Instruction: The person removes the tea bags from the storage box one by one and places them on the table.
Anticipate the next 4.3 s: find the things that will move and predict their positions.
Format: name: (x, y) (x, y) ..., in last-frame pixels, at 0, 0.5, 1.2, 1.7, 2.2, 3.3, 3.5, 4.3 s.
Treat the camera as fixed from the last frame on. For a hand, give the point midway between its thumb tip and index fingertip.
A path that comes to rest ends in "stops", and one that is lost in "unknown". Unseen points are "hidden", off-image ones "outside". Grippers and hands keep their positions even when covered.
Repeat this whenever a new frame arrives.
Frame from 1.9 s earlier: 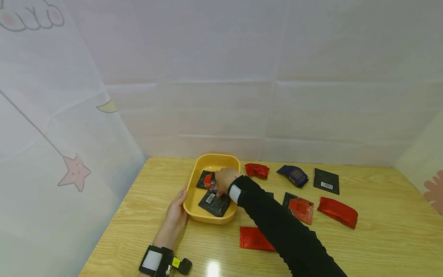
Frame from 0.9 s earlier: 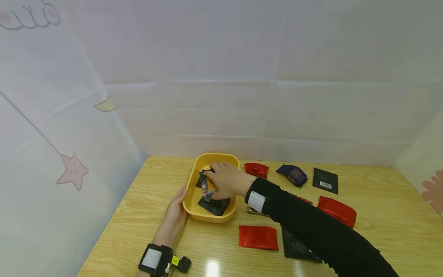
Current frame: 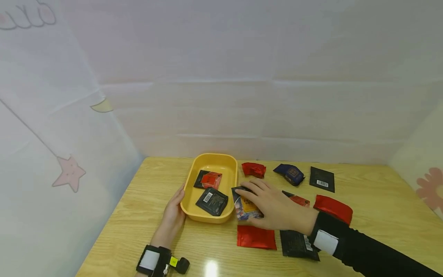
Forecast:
black tea bag with orange label: (246, 204) (282, 232) (329, 248) (342, 249) (346, 250) (345, 251) (345, 251) hidden
right hand: (246, 206) (278, 234) (323, 250) (337, 252) (340, 254) (339, 254) (337, 255) (306, 250)

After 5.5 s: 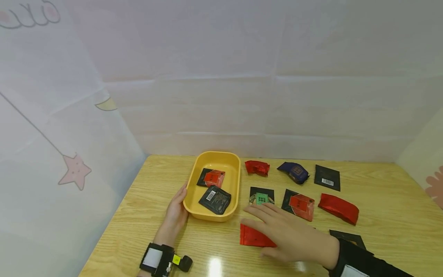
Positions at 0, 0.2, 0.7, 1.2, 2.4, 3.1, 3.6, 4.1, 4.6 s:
black tea bag with barcode: (215, 200) (215, 200) (215, 200) (215, 200) (207, 201) (206, 201) (206, 202) (208, 200) (211, 197)
right hand: (253, 239) (243, 234) (216, 224) (205, 207) (209, 202) (208, 203) (209, 204) (211, 202) (214, 198)

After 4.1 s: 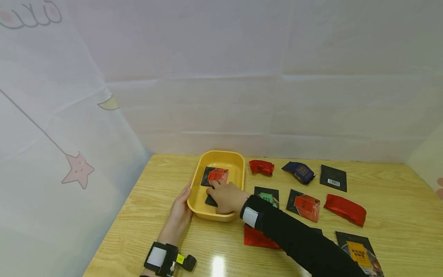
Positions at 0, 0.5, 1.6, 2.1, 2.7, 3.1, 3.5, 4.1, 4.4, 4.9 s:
black tea bag with barcode: (212, 199) (215, 196) (232, 223) (258, 255) outside outside outside stops
right hand: (215, 202) (219, 197) (233, 226) (253, 264) outside outside outside (247, 276) (234, 264) (218, 228)

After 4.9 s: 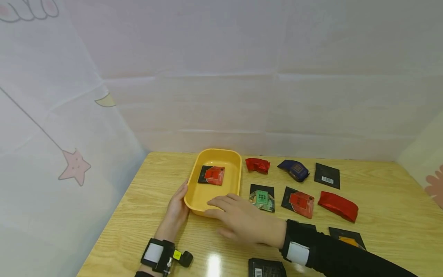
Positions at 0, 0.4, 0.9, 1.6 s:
right hand: (215, 224) (209, 198) (216, 181) unknown

